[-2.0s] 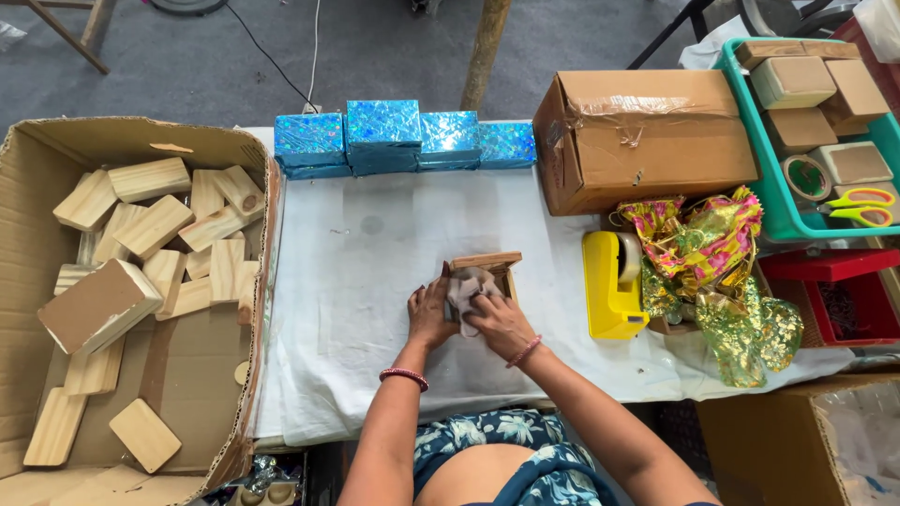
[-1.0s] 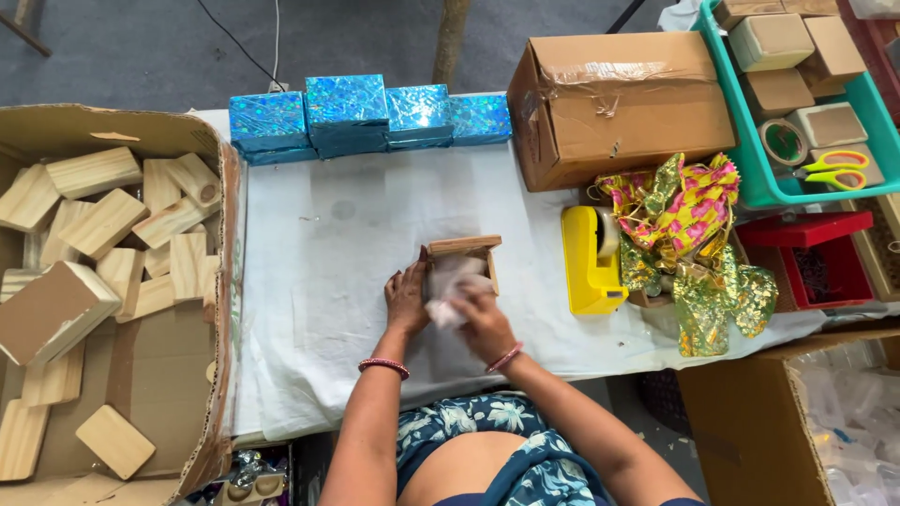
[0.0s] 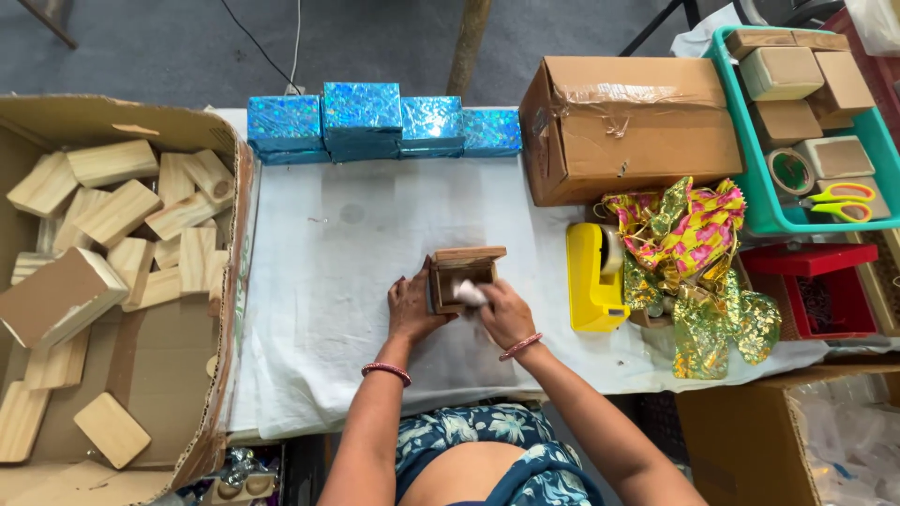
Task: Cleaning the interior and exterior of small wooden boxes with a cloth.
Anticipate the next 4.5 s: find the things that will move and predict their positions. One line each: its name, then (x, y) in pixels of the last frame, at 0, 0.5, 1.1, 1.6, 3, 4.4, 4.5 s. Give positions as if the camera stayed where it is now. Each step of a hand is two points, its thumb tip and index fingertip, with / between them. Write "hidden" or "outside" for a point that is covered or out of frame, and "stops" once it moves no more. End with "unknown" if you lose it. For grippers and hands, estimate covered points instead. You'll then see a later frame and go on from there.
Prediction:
pale pinkish-white cloth: (471, 294) (483, 295) (481, 298) (482, 288) (474, 315) (464, 259) (489, 258)
right hand: (483, 303)/(477, 283) (442, 313)/(438, 305) (455, 320)/(443, 305) (460, 295)/(449, 270) (476, 321)/(473, 311) (480, 261)/(470, 242) (505, 258)/(501, 238)

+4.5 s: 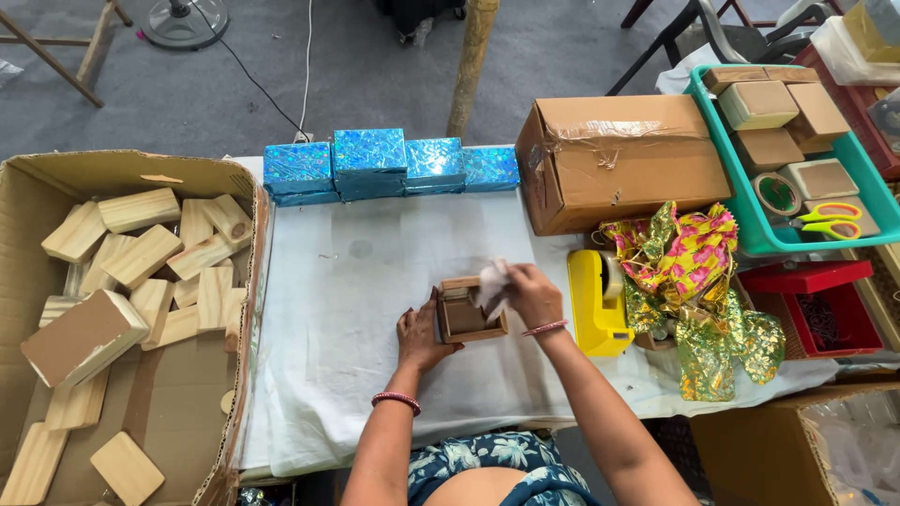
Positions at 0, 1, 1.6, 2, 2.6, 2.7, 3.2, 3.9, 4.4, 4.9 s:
pale pinkish-white cloth: (492, 285) (472, 286) (480, 296) (479, 297) (489, 297) (472, 299) (459, 306) (509, 303) (501, 323) (500, 325)
right hand: (508, 285)/(504, 265) (443, 302)/(437, 282) (482, 316)/(467, 301) (471, 316)/(465, 306) (470, 313)/(470, 299) (460, 315)/(454, 298) (453, 319)/(446, 304) (520, 312)/(516, 292) (498, 336)/(501, 320) (506, 328)/(501, 317)

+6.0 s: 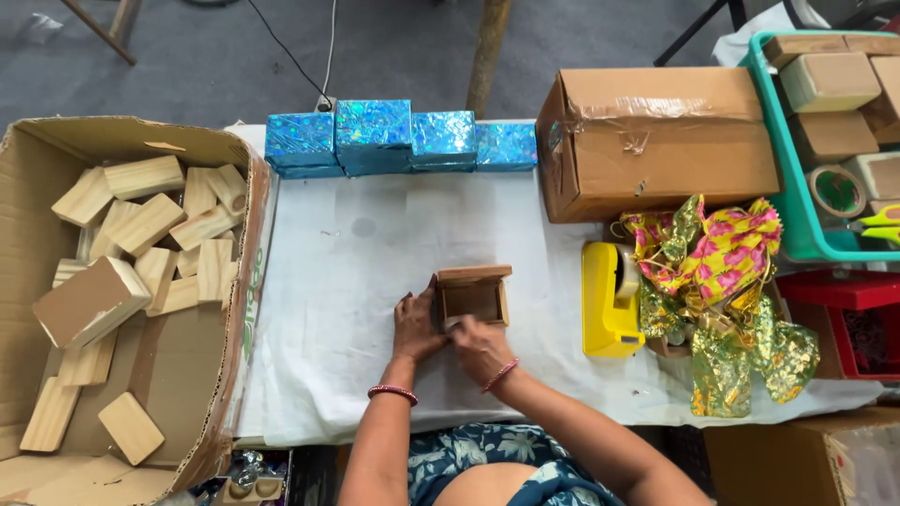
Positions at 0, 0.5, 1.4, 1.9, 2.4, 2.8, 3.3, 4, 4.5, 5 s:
pale pinkish-white cloth: (457, 327) (485, 328) (468, 326) (468, 327) (471, 301) (479, 296) (470, 311) (462, 324) (449, 326) (497, 311)
right hand: (465, 342)/(461, 334) (498, 325)/(492, 313) (472, 340)/(463, 316) (471, 338)/(463, 315) (457, 313)/(465, 305) (477, 317)/(479, 311) (472, 308)/(466, 300) (467, 325)/(462, 313) (455, 336)/(454, 326) (511, 303)/(511, 293)

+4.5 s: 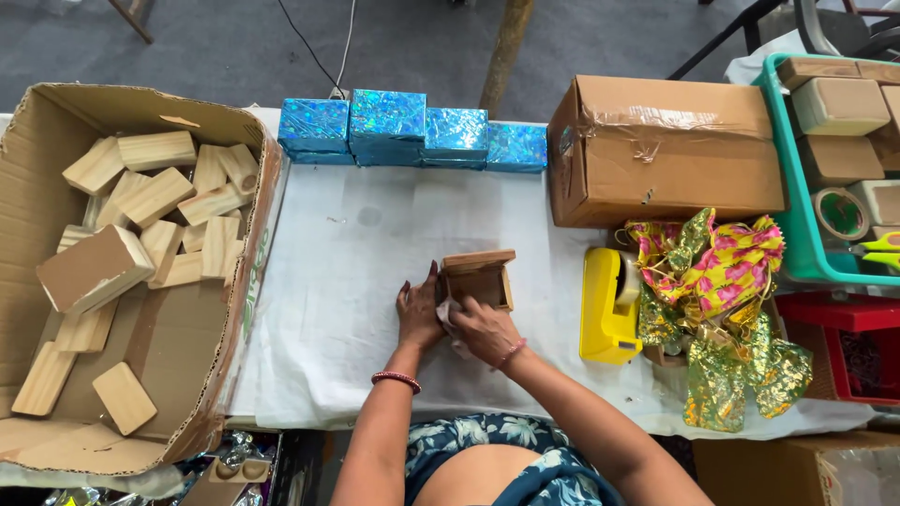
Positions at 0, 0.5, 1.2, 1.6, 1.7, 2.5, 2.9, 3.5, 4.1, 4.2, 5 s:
pale pinkish-white cloth: (453, 318) (501, 306) (496, 292) (478, 276) (493, 274) (478, 312) (519, 287) (527, 249) (508, 245) (521, 241) (501, 270)
left hand: (453, 310)/(430, 261) (467, 325)/(435, 263) stops
right hand: (458, 328)/(458, 317) (516, 298)/(517, 289) (505, 294)/(508, 290) (465, 296)/(469, 294) (477, 289)/(483, 288) (485, 331)/(474, 318) (529, 296)/(523, 279) (528, 271)/(525, 247) (507, 266)/(499, 239) (525, 259)/(516, 233) (459, 297)/(464, 267)

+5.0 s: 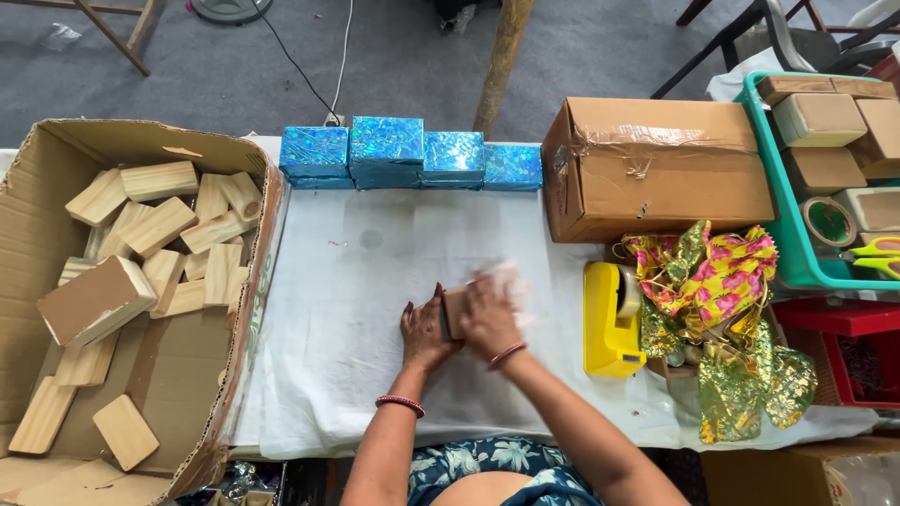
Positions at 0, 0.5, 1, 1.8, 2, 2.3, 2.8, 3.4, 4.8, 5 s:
pale pinkish-white cloth: (503, 288) (508, 285) (487, 279) (484, 278) (470, 287) (476, 310) (490, 275) (510, 283) (508, 280) (493, 291)
left hand: (467, 345)/(437, 287) (470, 347)/(430, 285) (471, 346)/(431, 284) (468, 338)/(435, 289) (447, 321)/(411, 289) (446, 333)/(412, 288) (465, 334)/(429, 289) (467, 337)/(442, 297) (472, 335)/(439, 280) (460, 323)/(442, 286)
right hand: (463, 316)/(467, 286) (463, 279)/(477, 282) (473, 282)/(481, 273) (439, 299)/(443, 273) (436, 322)/(429, 301) (440, 352)/(433, 325) (453, 306)/(460, 272) (448, 307)/(463, 271) (449, 305)/(462, 269) (442, 340)/(445, 296)

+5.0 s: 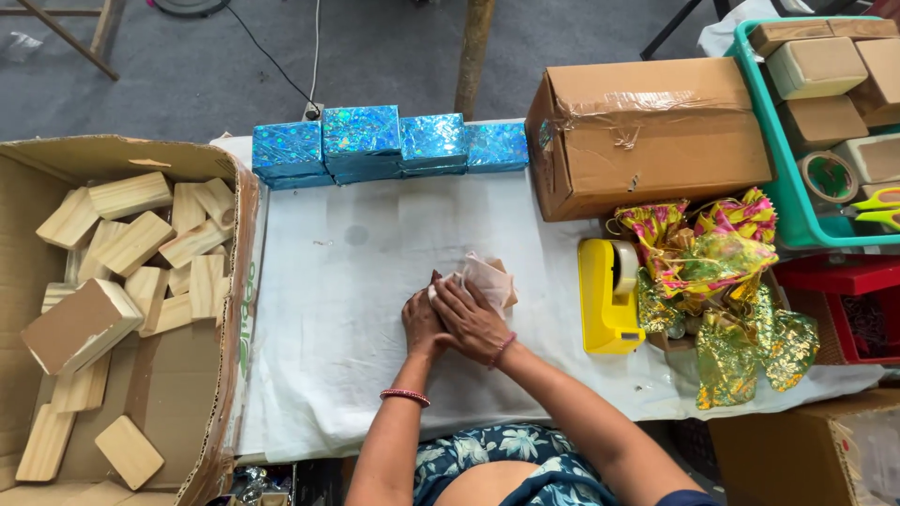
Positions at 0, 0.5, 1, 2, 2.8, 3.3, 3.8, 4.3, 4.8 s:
small wooden box with hinged lid: (480, 291) (468, 299) (466, 298) (478, 309) (504, 309) (504, 307) (509, 313) (525, 322) (507, 297)
pale pinkish-white cloth: (484, 282) (496, 263) (518, 279) (529, 285) (526, 273) (526, 267) (522, 302) (530, 305) (523, 274)
left hand: (457, 315)/(434, 281) (472, 328)/(431, 277) (470, 332)/(430, 280) (455, 311)/(452, 283) (507, 332)/(498, 288) (503, 324)/(499, 292) (502, 319)/(509, 280) (539, 346)/(533, 283) (520, 310)/(483, 273)
right hand: (437, 337)/(436, 292) (443, 299)/(450, 260) (464, 308)/(482, 265) (470, 284)/(467, 273) (528, 282)/(525, 263) (527, 275)/(528, 257) (512, 278)/(511, 290) (516, 285)/(506, 290) (540, 265)/(525, 264)

